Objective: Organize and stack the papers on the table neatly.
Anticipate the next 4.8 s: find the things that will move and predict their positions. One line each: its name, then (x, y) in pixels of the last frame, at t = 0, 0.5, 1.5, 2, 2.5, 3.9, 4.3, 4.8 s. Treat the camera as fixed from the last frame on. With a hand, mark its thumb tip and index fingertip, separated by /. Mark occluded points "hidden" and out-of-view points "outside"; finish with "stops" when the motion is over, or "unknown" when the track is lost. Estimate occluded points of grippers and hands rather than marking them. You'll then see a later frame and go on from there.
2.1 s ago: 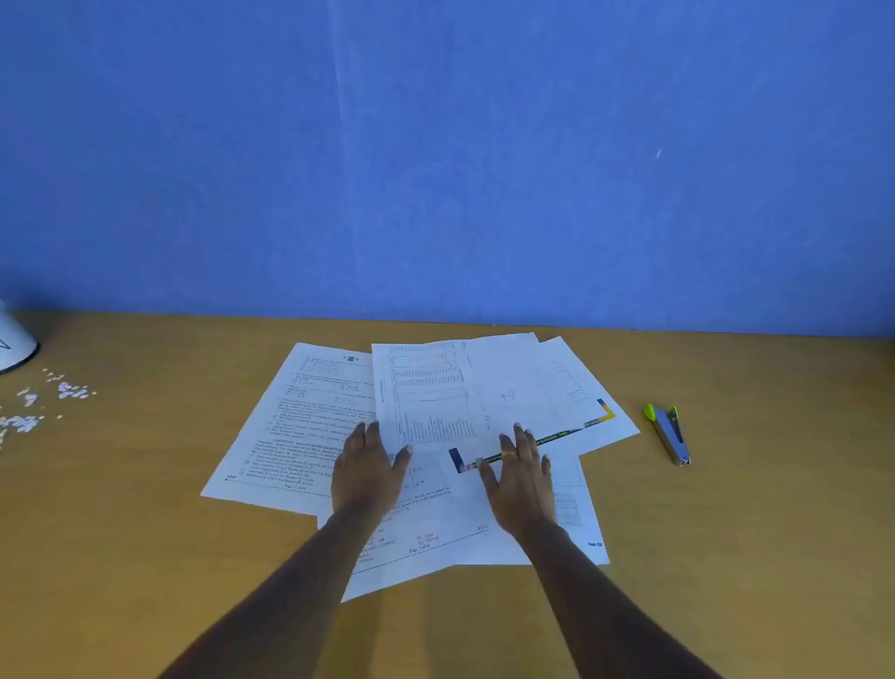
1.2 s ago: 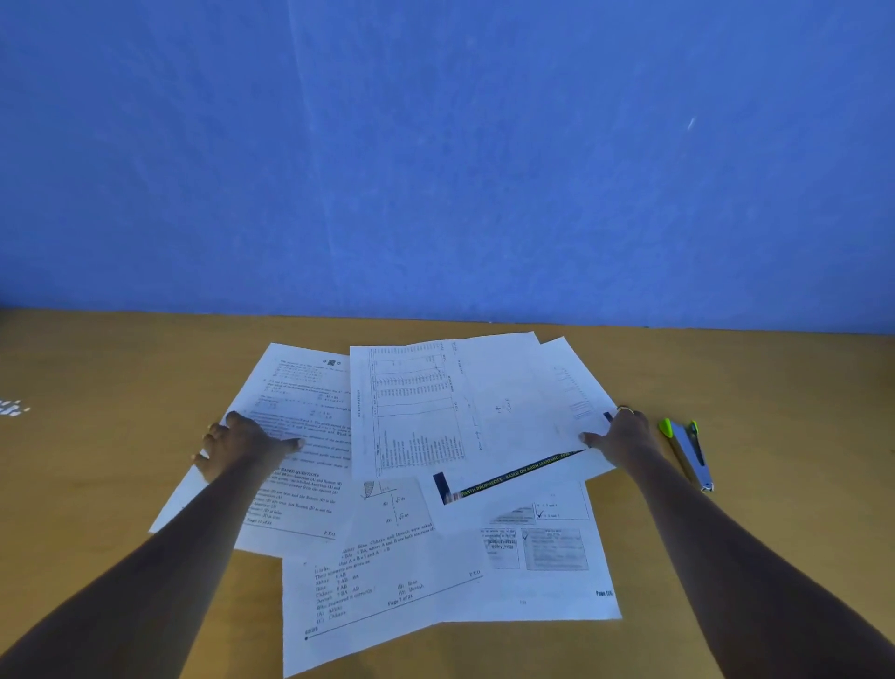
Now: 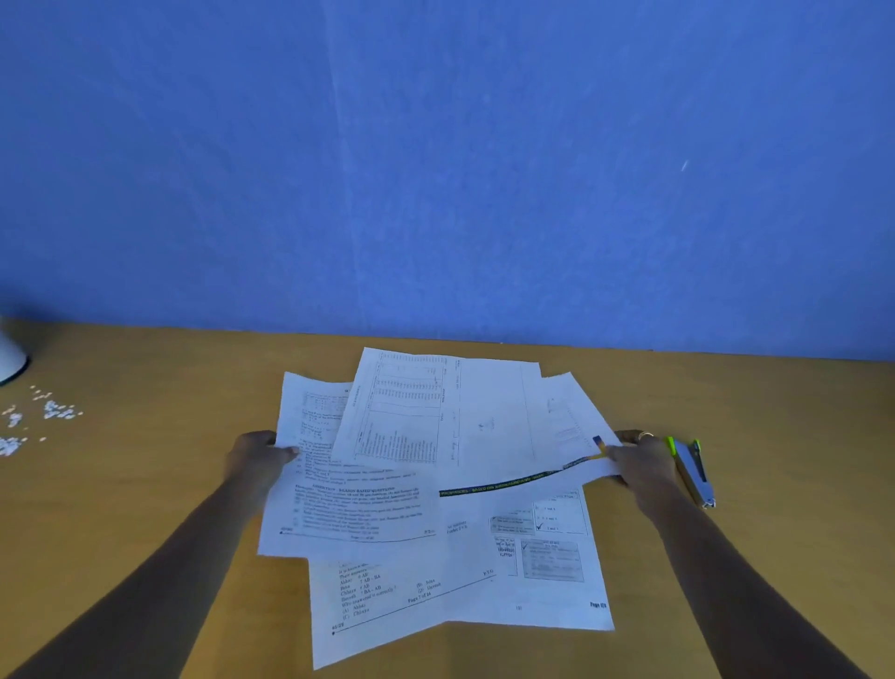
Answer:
white printed paper sheets: (441, 469) (448, 476) (438, 481) (444, 480) (446, 478) (464, 493) (464, 507) (448, 499)
left hand: (295, 450)/(290, 445) (290, 477)/(287, 466) (379, 488)/(313, 484) (396, 500)/(378, 471) (402, 500)/(387, 466) (390, 492)/(393, 470) (378, 446)/(393, 439) (380, 444)/(383, 424)
right hand: (607, 447)/(614, 442) (616, 495)/(612, 484) (516, 574)/(513, 550) (492, 481)/(501, 450) (409, 476)/(414, 434) (394, 429)/(396, 429) (388, 426)/(376, 449) (492, 434)/(499, 427)

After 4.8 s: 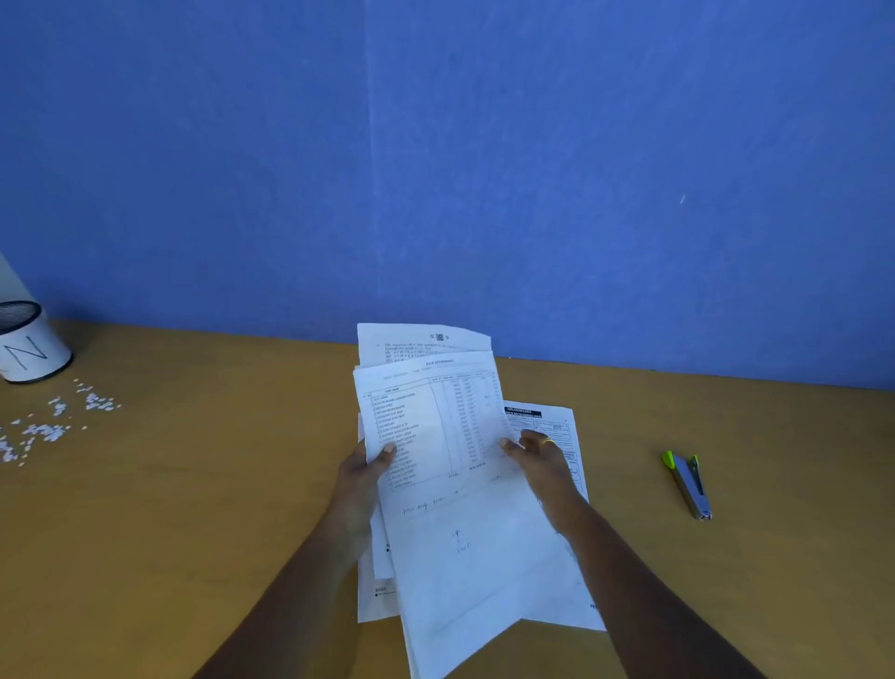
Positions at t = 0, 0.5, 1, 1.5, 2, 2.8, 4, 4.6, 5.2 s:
white printed paper sheets: (459, 493) (462, 473) (512, 478) (556, 487) (569, 485) (589, 492) (543, 490) (502, 484) (497, 468)
left hand: (398, 441)/(402, 423) (399, 403)/(405, 385) (401, 450)/(384, 449) (423, 509)/(348, 489) (397, 503)/(356, 473) (460, 491)/(431, 472) (432, 464)/(442, 456) (460, 442)/(458, 426) (463, 420)/(471, 399)
right hand: (500, 439)/(506, 434) (515, 444)/(509, 436) (558, 466)/(552, 456) (598, 489)/(593, 474) (616, 495)/(606, 476) (632, 499)/(626, 482) (593, 483)/(589, 474) (550, 469)/(545, 457) (555, 452)/(542, 446)

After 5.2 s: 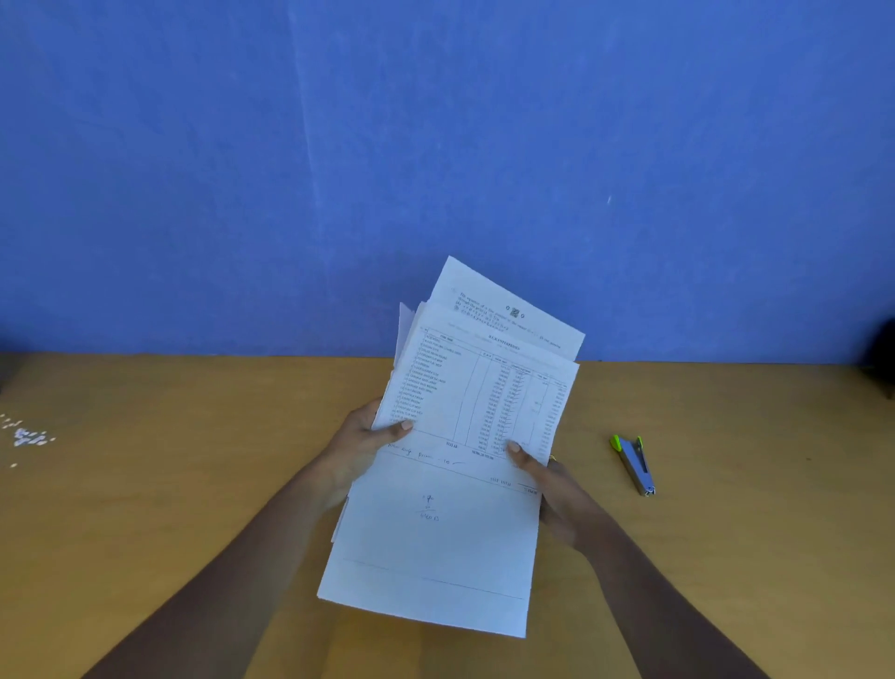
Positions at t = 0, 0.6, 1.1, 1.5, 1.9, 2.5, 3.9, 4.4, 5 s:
white printed paper sheets: (450, 465) (445, 421) (428, 419) (437, 370) (433, 394) (434, 406) (432, 414) (394, 388) (432, 424)
left hand: (414, 421)/(422, 400) (396, 412)/(416, 391) (377, 403)/(380, 382) (387, 391)/(381, 374) (395, 420)/(381, 400) (396, 414)/(380, 390) (394, 397)/(380, 372) (343, 390)/(324, 369) (345, 440)/(333, 419)
right hand: (504, 444)/(495, 440) (494, 455)/(473, 436) (488, 424)/(494, 411) (483, 387)/(485, 375) (474, 423)/(479, 413) (471, 418)/(481, 400) (495, 356)/(493, 346) (509, 449)/(511, 436) (510, 464)/(510, 456)

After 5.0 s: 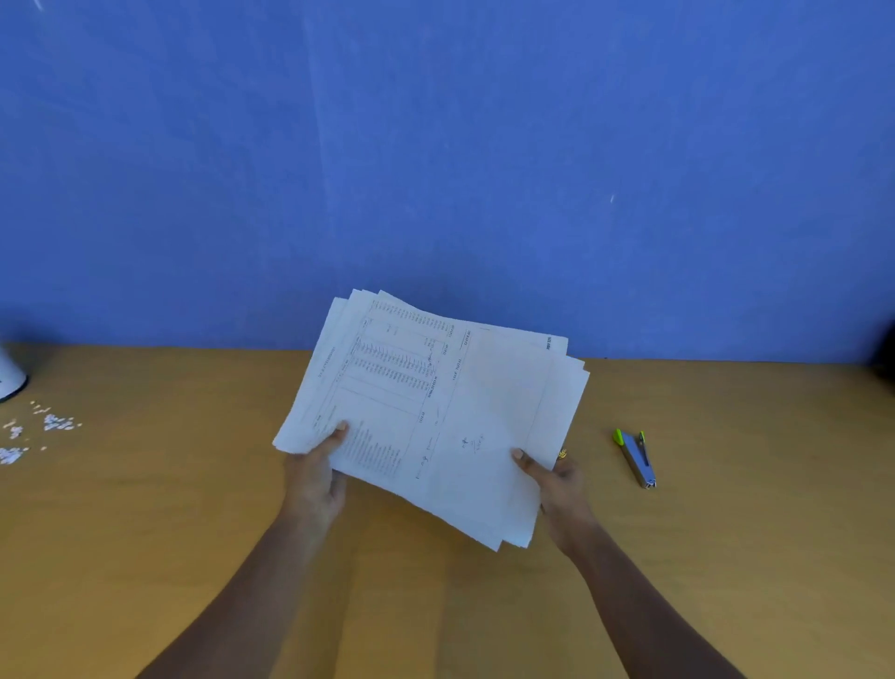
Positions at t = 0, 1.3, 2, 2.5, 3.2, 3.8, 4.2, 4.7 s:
white printed paper sheets: (436, 413) (447, 432) (450, 433) (449, 438) (439, 469) (452, 456) (449, 430) (444, 412)
left hand: (354, 426)/(342, 407) (363, 429)/(364, 405) (363, 438)/(362, 415) (364, 440)/(361, 414) (367, 426)/(364, 422) (384, 378)/(370, 336) (407, 420)/(405, 393) (386, 387)/(387, 369)
right hand: (512, 453)/(512, 445) (516, 441)/(524, 419) (519, 441)/(527, 419) (520, 442)/(528, 422) (533, 429)/(550, 405) (499, 401)/(493, 399) (515, 413)/(508, 399) (507, 408)/(501, 399)

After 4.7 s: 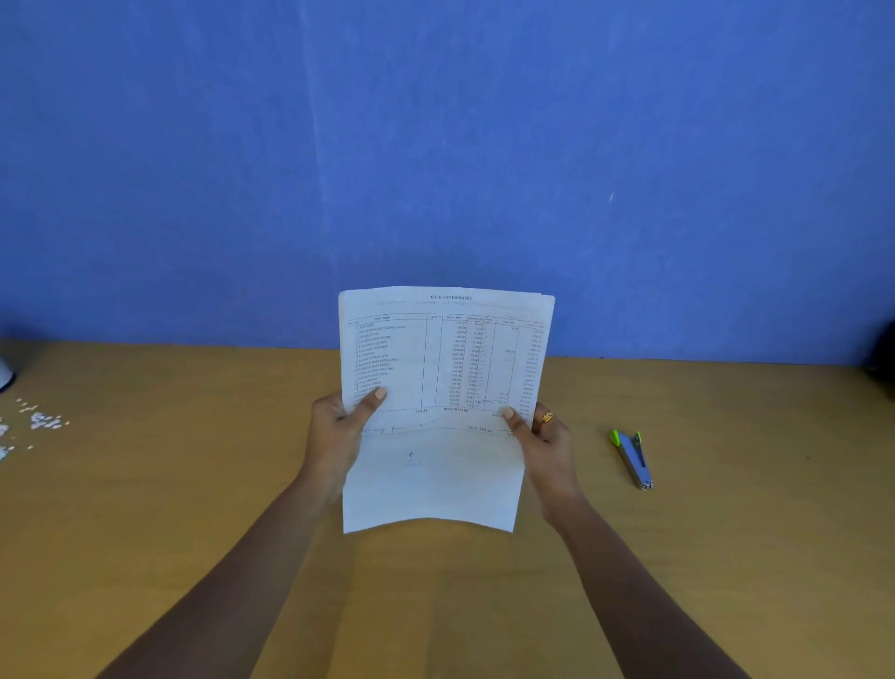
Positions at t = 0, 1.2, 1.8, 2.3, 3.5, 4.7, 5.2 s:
white printed paper sheets: (441, 413) (377, 472) (387, 499) (405, 506) (411, 483) (457, 388) (445, 411)
left hand: (381, 387)/(382, 369) (412, 393)/(404, 393) (461, 378)/(455, 389) (458, 370)/(446, 393) (417, 387)/(405, 361) (398, 426)/(405, 408) unknown
right hand: (504, 409)/(498, 400) (490, 370)/(479, 363) (479, 383)/(505, 343) (470, 382)/(492, 342) (512, 408)/(501, 402) (498, 446)/(497, 429) unknown

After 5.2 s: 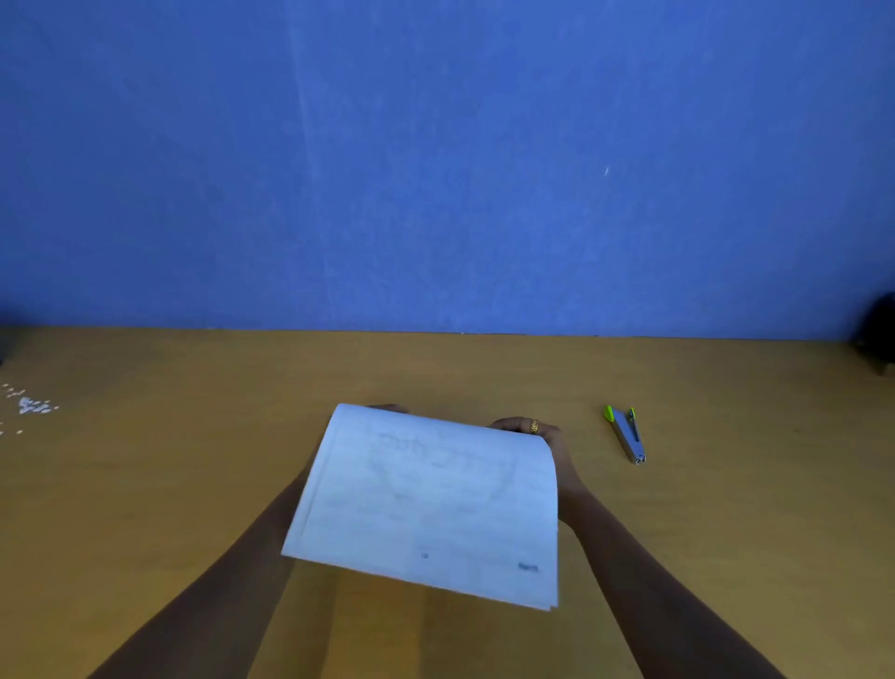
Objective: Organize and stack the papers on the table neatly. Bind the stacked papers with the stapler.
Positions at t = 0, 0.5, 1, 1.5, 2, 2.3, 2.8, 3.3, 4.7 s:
white printed paper sheets: (440, 388) (428, 411) (451, 371) (439, 381) (497, 388) (508, 417) (502, 436) (490, 432) (474, 409)

